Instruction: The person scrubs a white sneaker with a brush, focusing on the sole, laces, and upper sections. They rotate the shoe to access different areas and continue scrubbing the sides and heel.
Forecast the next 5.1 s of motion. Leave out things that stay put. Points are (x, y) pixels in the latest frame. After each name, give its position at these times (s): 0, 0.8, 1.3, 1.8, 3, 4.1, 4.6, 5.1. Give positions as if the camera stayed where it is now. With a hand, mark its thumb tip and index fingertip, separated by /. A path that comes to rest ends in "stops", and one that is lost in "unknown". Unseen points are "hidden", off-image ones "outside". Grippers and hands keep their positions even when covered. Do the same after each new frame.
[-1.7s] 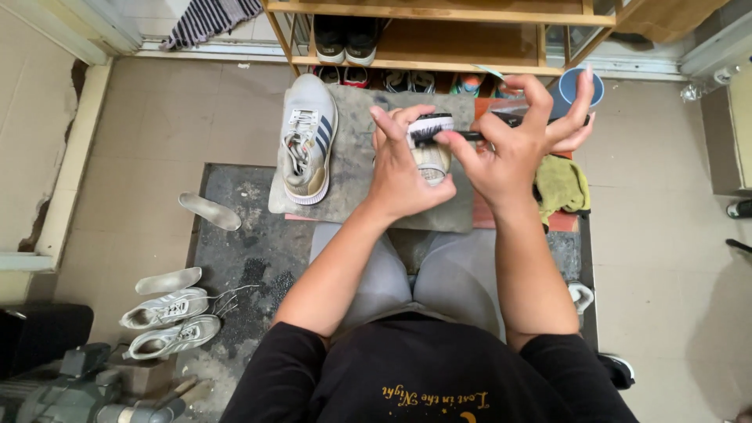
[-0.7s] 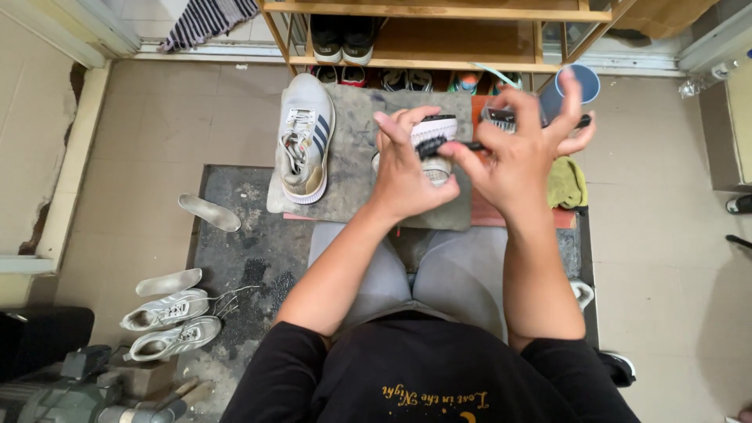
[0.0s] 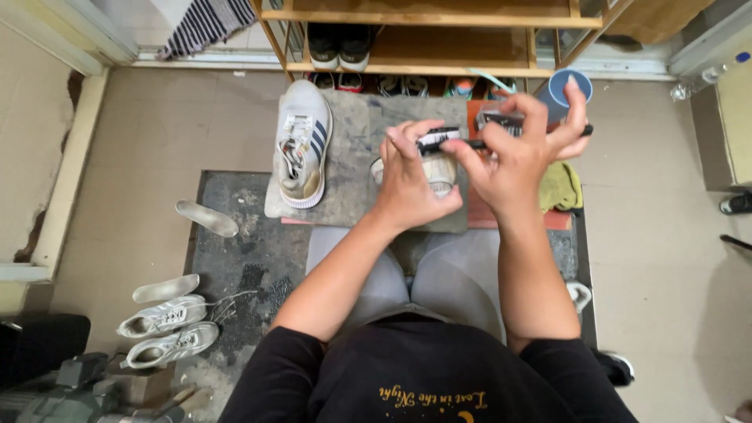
white sneaker with navy stripes: (432, 162) (420, 154) (423, 159) (438, 161) (417, 187) (420, 203) (428, 187) (407, 181)
black cleaning brush: (499, 139) (492, 151) (498, 146) (492, 148) (478, 167) (482, 171) (517, 171) (534, 146)
left hand: (456, 178)/(397, 132) (438, 176)/(360, 113) (438, 182)/(375, 109) (446, 202)/(427, 111) (420, 152)/(408, 176) (422, 166)/(414, 191) (441, 165)/(427, 166) (426, 155)/(421, 155)
right hand: (448, 137)/(485, 155) (450, 149)/(485, 165) (457, 143)/(492, 159) (489, 136)/(476, 154) (435, 183)/(472, 164) (447, 174)/(485, 180) (475, 183)/(511, 177) (467, 154)/(513, 171)

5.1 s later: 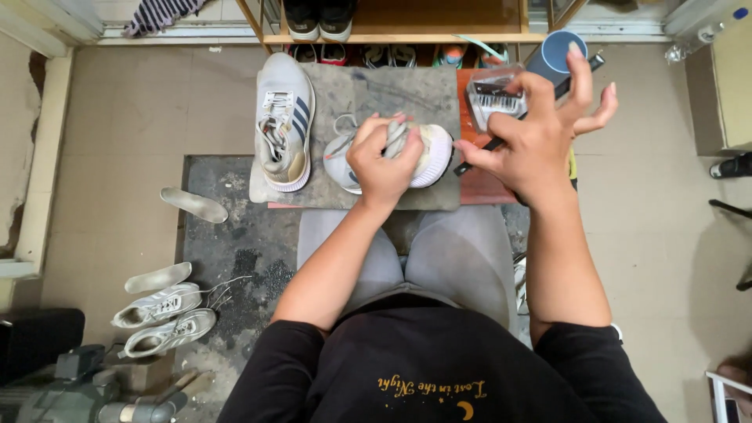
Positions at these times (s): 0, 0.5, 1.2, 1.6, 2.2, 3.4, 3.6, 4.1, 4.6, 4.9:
white sneaker with navy stripes: (394, 159) (399, 128) (404, 135) (395, 115) (377, 140) (408, 102) (407, 104) (408, 103) stops
black cleaning brush: (526, 115) (501, 128) (474, 172) (455, 192) (428, 235) (431, 193) (431, 193) (456, 176) (448, 164) (446, 163)
left hand: (412, 130)/(407, 130) (412, 116)/(387, 120) (416, 151)/(408, 137) (409, 156)/(387, 130) (383, 184)/(367, 197) (429, 130)/(428, 88) (428, 130)/(428, 90) (430, 133)/(428, 92) (427, 138)/(434, 98) (426, 138)/(433, 99)
right hand: (456, 127)/(504, 144) (458, 119)/(481, 116) (435, 196)/(456, 137) (428, 176)/(440, 155) (408, 234)/(405, 216) (426, 195)/(421, 170) (428, 193)/(424, 170) (426, 176)/(440, 178) (419, 176)/(439, 175) (416, 174)/(441, 181)

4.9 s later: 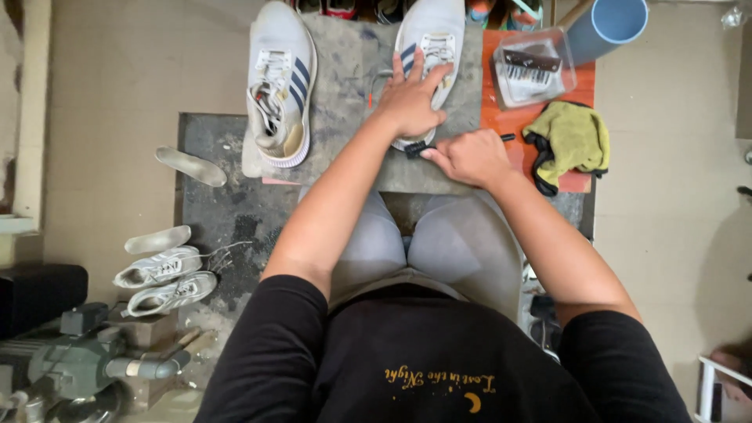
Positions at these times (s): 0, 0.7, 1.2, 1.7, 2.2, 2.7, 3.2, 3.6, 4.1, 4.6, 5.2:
black cleaning brush: (459, 143) (459, 149) (462, 144) (460, 149) (460, 148) (461, 149) (474, 135) (448, 127) (442, 117) (449, 123) (450, 146)
left hand: (440, 114)/(452, 67) (437, 117)/(449, 69) (439, 116)/(450, 66) (439, 117)/(451, 66) (440, 116)/(450, 67) (438, 123)/(449, 67) (411, 125)/(428, 60) (401, 109)/(392, 62) (403, 111)/(397, 81) (409, 111)/(405, 82) (410, 111)/(405, 83)
right hand: (425, 154)/(452, 162) (424, 152)/(455, 168) (428, 150)/(454, 162) (424, 156)/(456, 169) (428, 157)/(458, 169) (426, 157)/(457, 169) (440, 138)/(458, 141) (401, 155)/(429, 143) (400, 140)/(432, 131) (397, 142)/(432, 140) (400, 155)/(432, 159)

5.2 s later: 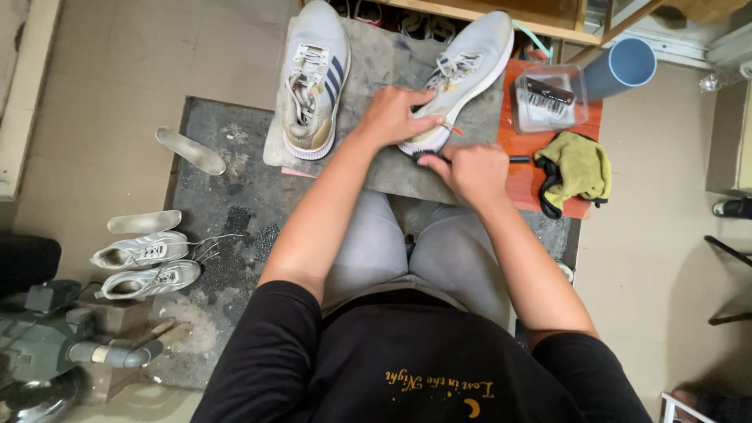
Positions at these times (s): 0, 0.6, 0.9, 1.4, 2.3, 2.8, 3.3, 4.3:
white sneaker with navy stripes: (461, 82) (461, 81) (461, 83) (457, 81) (465, 89) (465, 86) (463, 85) (453, 99)
black cleaning brush: (472, 157) (470, 157) (471, 151) (472, 158) (487, 160) (473, 158) (483, 162) (487, 175)
left hand: (439, 121)/(436, 94) (438, 122)/(435, 95) (440, 120)/(438, 95) (431, 113)/(429, 92) (445, 134)/(444, 98) (441, 134)/(437, 95) (443, 135)/(419, 87) (455, 99)/(436, 120)
right hand: (425, 160)/(453, 168) (426, 159)/(453, 166) (425, 163)/(454, 165) (429, 165)/(458, 168) (448, 156)/(466, 164) (424, 166)/(457, 166) (445, 161)/(473, 164) (445, 173)/(470, 176)

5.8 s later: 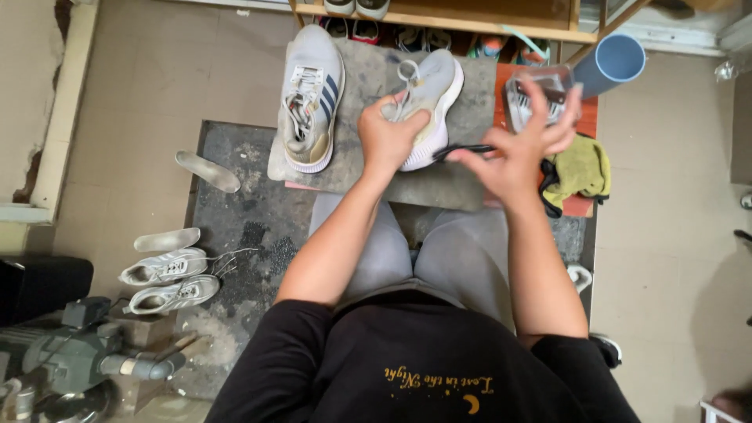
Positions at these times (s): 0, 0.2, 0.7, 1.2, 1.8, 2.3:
black cleaning brush: (489, 147) (471, 169) (478, 162) (491, 144) (486, 147) (499, 135)
left hand: (424, 115)/(412, 98) (428, 115)/(410, 91) (430, 120)/(410, 125) (427, 124)/(403, 120) (424, 126)/(406, 109) (423, 117)/(403, 92)
right hand: (449, 150)/(483, 152) (424, 174)/(462, 171) (436, 163)/(470, 163) (448, 146)/(483, 147) (428, 158)/(461, 151) (447, 140)/(484, 145)

